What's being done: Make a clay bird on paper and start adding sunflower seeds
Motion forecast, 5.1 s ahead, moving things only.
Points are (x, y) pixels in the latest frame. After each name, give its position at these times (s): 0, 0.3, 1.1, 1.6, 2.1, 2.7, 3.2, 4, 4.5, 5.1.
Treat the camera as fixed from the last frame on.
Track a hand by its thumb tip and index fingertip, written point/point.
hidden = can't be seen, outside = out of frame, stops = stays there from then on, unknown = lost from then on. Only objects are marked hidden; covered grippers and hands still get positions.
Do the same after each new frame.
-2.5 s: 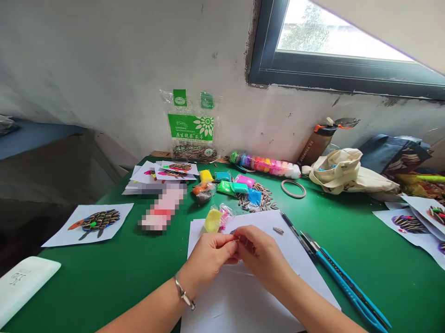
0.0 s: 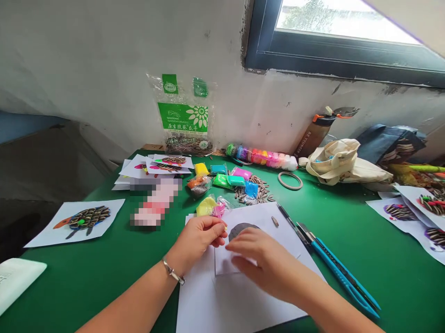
left hand: (231, 225)/(229, 230) (239, 233)/(236, 231) (237, 233)/(235, 242) (235, 227)/(233, 235) (239, 233)/(235, 247) (238, 234)/(234, 244) (236, 231)/(234, 237) (236, 230)/(233, 238) (238, 232)/(237, 242) (241, 232)/(240, 242)

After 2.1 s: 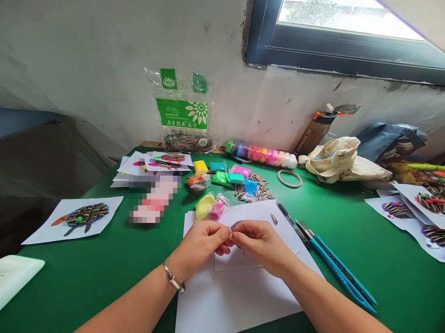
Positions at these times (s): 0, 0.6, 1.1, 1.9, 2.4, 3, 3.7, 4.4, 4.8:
left hand: (238, 230)/(234, 244) (236, 231)/(233, 241) (235, 227)/(232, 234) (235, 227)/(232, 235) (237, 229)/(236, 238) (240, 229)/(239, 239) (236, 228)/(235, 233) (221, 231)/(231, 235) (220, 239)/(227, 247)
right hand: (231, 234)/(232, 245) (233, 232)/(231, 240) (236, 229)/(230, 237) (234, 232)/(231, 238) (232, 233)/(232, 238) (235, 231)/(232, 237) (235, 231)/(232, 237) (231, 232)/(229, 241) (238, 230)/(230, 232)

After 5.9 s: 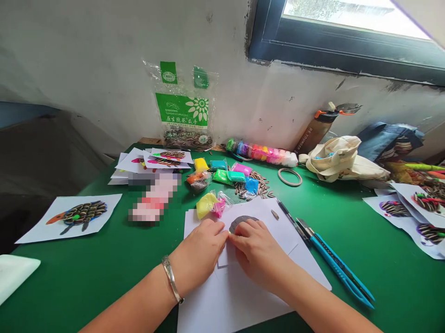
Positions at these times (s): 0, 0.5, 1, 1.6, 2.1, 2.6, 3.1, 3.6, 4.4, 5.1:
left hand: (224, 242)/(228, 246) (225, 241)/(229, 243) (225, 240)/(231, 237) (218, 239)/(228, 243) (216, 237)/(225, 241) (216, 239)/(227, 241) (218, 240)/(228, 244) (219, 240)/(229, 242) (217, 242)/(229, 244) (215, 240)/(225, 243)
right hand: (239, 243)/(231, 248) (238, 248)/(232, 243) (237, 248)/(229, 244) (235, 251)/(225, 244) (231, 249)/(223, 243) (235, 254)/(224, 244) (236, 258)/(227, 248) (235, 260)/(227, 250) (229, 262)/(225, 250) (225, 266)/(224, 242)

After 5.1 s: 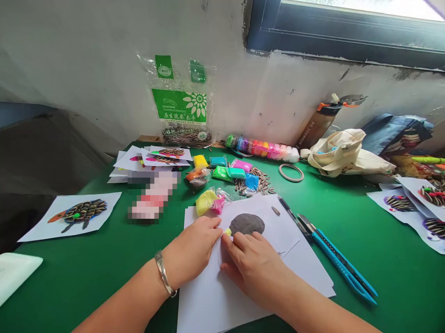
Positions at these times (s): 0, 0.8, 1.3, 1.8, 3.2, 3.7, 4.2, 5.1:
left hand: (214, 237)/(224, 240) (216, 238)/(230, 236) (214, 239)/(229, 236) (212, 239)/(230, 230) (213, 240)/(229, 229) (210, 241)/(229, 230) (210, 239)/(229, 232) (205, 246)/(228, 238)
right hand: (224, 263)/(223, 239) (231, 259)/(227, 235) (233, 260)/(225, 234) (234, 259)/(226, 234) (231, 267)/(228, 241) stops

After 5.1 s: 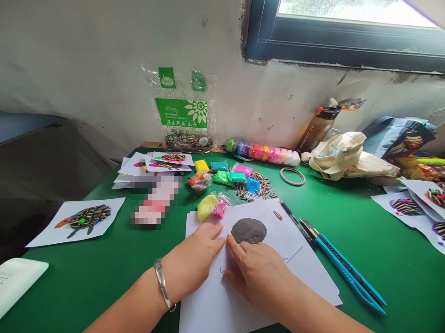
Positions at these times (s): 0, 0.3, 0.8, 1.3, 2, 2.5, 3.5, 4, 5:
left hand: (206, 251)/(230, 243) (206, 246)/(227, 241) (207, 243)/(225, 239) (208, 244)/(227, 237) (207, 244)/(227, 239) (210, 245)/(227, 245) (210, 240)/(226, 240) (211, 242)/(225, 243) (218, 243)/(231, 238)
right hand: (232, 270)/(228, 240) (230, 270)/(226, 238) (229, 272)/(224, 243) (233, 273)/(226, 243) (234, 274)/(224, 244) (233, 279)/(226, 250) (232, 268)/(224, 241) (231, 263)/(228, 238) (239, 265)/(232, 238)

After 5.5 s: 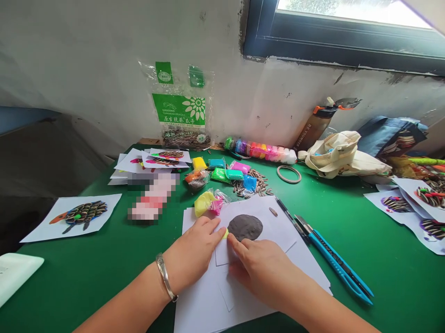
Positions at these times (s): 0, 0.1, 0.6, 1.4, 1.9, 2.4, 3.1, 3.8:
left hand: (211, 241)/(226, 231) (210, 240)/(226, 230) (207, 241)/(227, 229) (202, 241)/(227, 231) (210, 238)/(228, 231) (221, 241)/(230, 228) (224, 259)/(227, 230) (222, 257)/(227, 230)
right hand: (238, 266)/(229, 237) (238, 265)/(229, 237) (245, 260)/(234, 232) (256, 258)/(245, 233) (260, 251)/(255, 227) stops

